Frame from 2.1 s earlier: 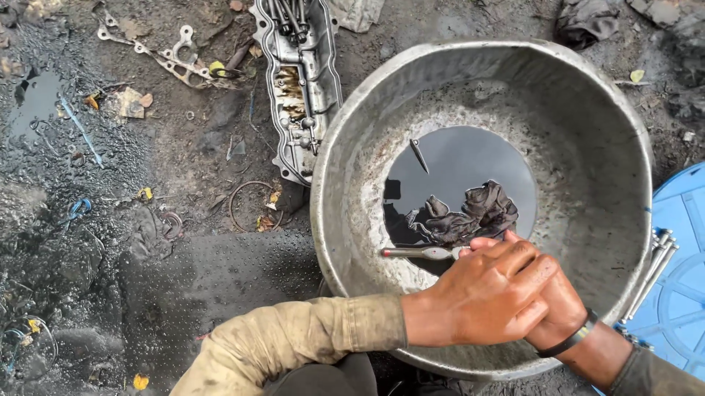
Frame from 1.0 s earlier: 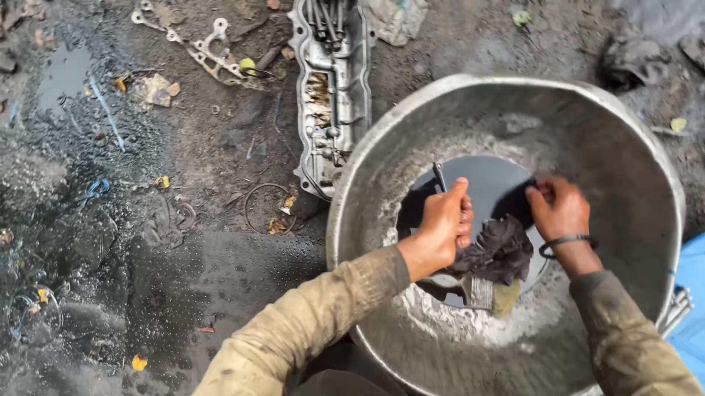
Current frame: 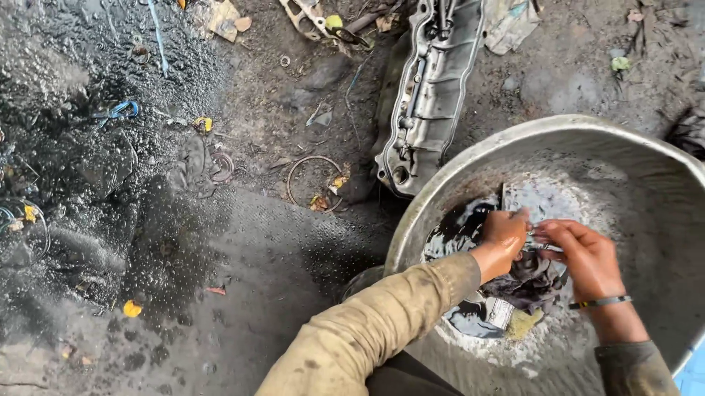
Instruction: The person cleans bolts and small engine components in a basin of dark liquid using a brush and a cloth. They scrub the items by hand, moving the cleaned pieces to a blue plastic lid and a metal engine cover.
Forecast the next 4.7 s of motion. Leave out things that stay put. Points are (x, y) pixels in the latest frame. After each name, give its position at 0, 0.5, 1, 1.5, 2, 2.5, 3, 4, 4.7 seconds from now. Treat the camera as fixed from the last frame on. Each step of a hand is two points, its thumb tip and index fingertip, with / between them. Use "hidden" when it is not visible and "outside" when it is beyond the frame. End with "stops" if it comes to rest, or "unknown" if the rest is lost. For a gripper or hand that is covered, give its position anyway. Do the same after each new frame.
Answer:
left hand: (528, 207)/(528, 228) (509, 184)/(510, 198) (486, 164)/(486, 180) (491, 169)/(487, 183) (496, 169)/(492, 190) (499, 183)/(502, 191) (495, 178)/(499, 187) (481, 168)/(475, 188) (494, 178)/(494, 194)
right hand: (559, 229)/(546, 228) (561, 210)/(549, 208) (557, 193)/(557, 196) (548, 195)/(553, 195) (548, 194)/(545, 192) (515, 198)/(504, 199) (508, 197)/(497, 198) (531, 200)/(528, 201) (515, 199)/(512, 198)

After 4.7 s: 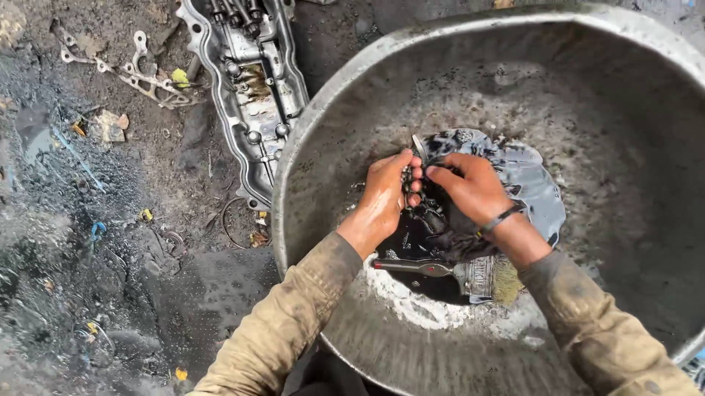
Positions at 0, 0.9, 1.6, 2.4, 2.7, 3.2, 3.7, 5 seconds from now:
handful of small nuts and bolts: (408, 181) hidden hidden (413, 166) (408, 167) (397, 173) (404, 180) hidden
dark wet cloth: (457, 225) (457, 225) (457, 225) (423, 238) (384, 279) (384, 279) (426, 229) (411, 220)
left hand: (409, 149)/(413, 168) (440, 140)/(448, 155) (414, 139)/(422, 157) (403, 131)/(413, 149) (407, 138)/(420, 143) (389, 136)/(406, 144) (395, 140)/(406, 164) (377, 129)/(383, 155)
right hand: (438, 166)/(441, 162) (460, 186)/(446, 184) (455, 157)/(456, 150) (457, 149)/(455, 154) (456, 161)/(445, 161) (414, 171)/(402, 176) (454, 167)/(456, 174) (447, 171)/(438, 179)

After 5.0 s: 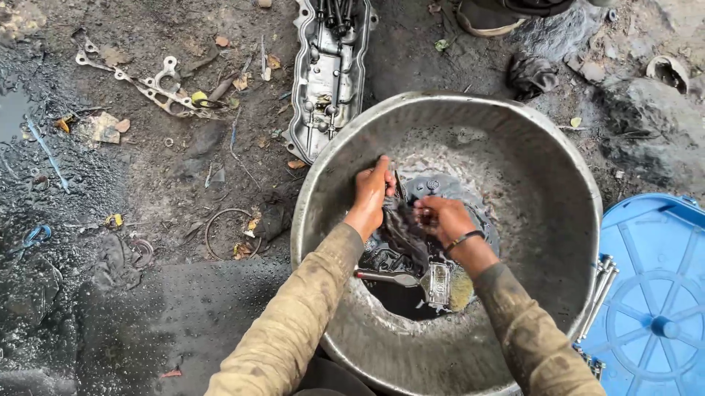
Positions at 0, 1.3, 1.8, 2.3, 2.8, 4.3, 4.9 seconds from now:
left hand: (388, 160)/(389, 180) (402, 170)/(400, 189) (412, 181)/(416, 189) (405, 180)/(410, 184) (403, 174)/(402, 196) (401, 183)/(405, 194) (403, 182)/(408, 194)
right hand: (431, 196)/(423, 203) (447, 197)/(449, 193) (433, 194)/(425, 194) (426, 200)/(417, 201) (448, 202)/(447, 202) (431, 203)/(421, 204) (433, 201)/(423, 202)

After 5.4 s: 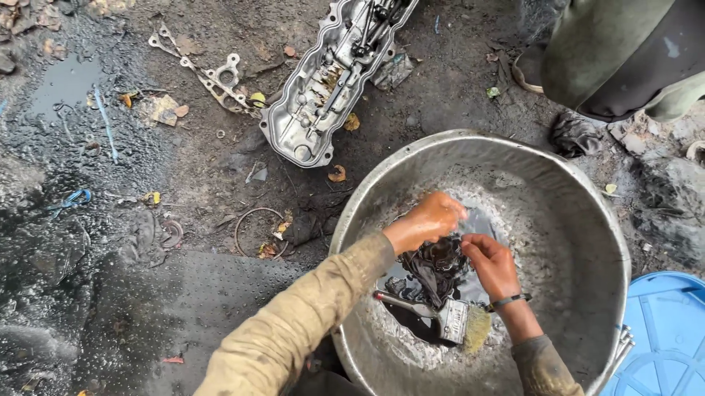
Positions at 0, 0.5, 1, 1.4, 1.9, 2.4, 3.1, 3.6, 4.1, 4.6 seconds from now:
handful of small nuts and bolts: hidden hidden hidden hidden hidden (435, 180) (456, 254) (450, 254) (443, 253) (448, 257)
left hand: (460, 210)/(467, 214) (373, 26)/(372, 26) (345, 14)/(347, 14) (348, 24)/(348, 24) (375, 23)/(372, 24) (444, 158)/(455, 165) (472, 242)/(477, 244) (464, 236)/(458, 243) (457, 242)/(459, 249) (467, 232)/(458, 246)
right hand: (465, 245)/(462, 241) (452, 263)/(468, 231) (454, 263)/(468, 229) (453, 264)/(467, 228) (454, 267)/(469, 231) (495, 259)/(502, 259) (490, 267)/(488, 266) (488, 268)/(487, 271) (474, 275)/(465, 280) (472, 286)/(473, 289)

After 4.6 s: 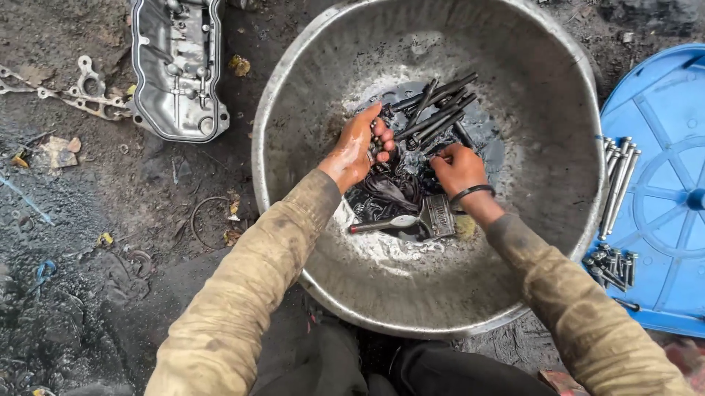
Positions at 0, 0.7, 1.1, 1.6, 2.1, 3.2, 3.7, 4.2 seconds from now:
handful of small nuts and bolts: (376, 143) (380, 147) (382, 150) (387, 139) (389, 135) (426, 160) (425, 173) (425, 184)
left hand: (380, 107)/(380, 126) (397, 118)/(399, 133) (388, 126)/(394, 131) (392, 119)/(402, 128) (390, 105)/(401, 116) (401, 115)/(422, 114) (405, 150)/(404, 151) (403, 152)/(399, 151)
right hand: (428, 155)/(435, 156) (423, 162)/(424, 168) (412, 158)/(405, 159) (400, 144)/(389, 150) (428, 152)/(427, 160) (434, 135)/(417, 134) (510, 123)/(513, 175) (421, 162)/(413, 175)

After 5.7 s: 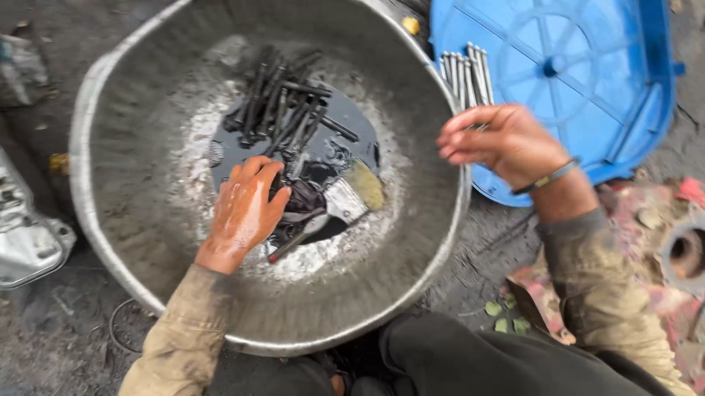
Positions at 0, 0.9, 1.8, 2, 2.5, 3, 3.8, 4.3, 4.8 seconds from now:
handful of small nuts and bolts: hidden (550, 162) (537, 197) stops
dark wet cloth: (300, 206) (280, 172) (173, 249) stops
paintbrush with red-tipped handle: (328, 216) (328, 216) (306, 233) (324, 244) (346, 186) (281, 256) stops
bunch of long dark bolts: hidden hidden (253, 119) (268, 133) (262, 167) (285, 197) (302, 206) (296, 217) (252, 210)
left hand: (286, 192)/(279, 168) (281, 203)/(278, 180) (267, 154)/(220, 106) (271, 161)/(234, 123) (270, 160)/(268, 158) (290, 210)/(295, 204) (299, 231)/(311, 234) (314, 250)/(321, 234) (270, 201)/(281, 195)
right hand: (456, 140)/(447, 134) (556, 162)/(555, 152) (324, 236)/(302, 210) (340, 249)/(303, 210) (359, 186)/(327, 163) (276, 172)/(269, 163) (292, 168)/(284, 151) (282, 171)/(265, 152) (298, 225)/(291, 197)

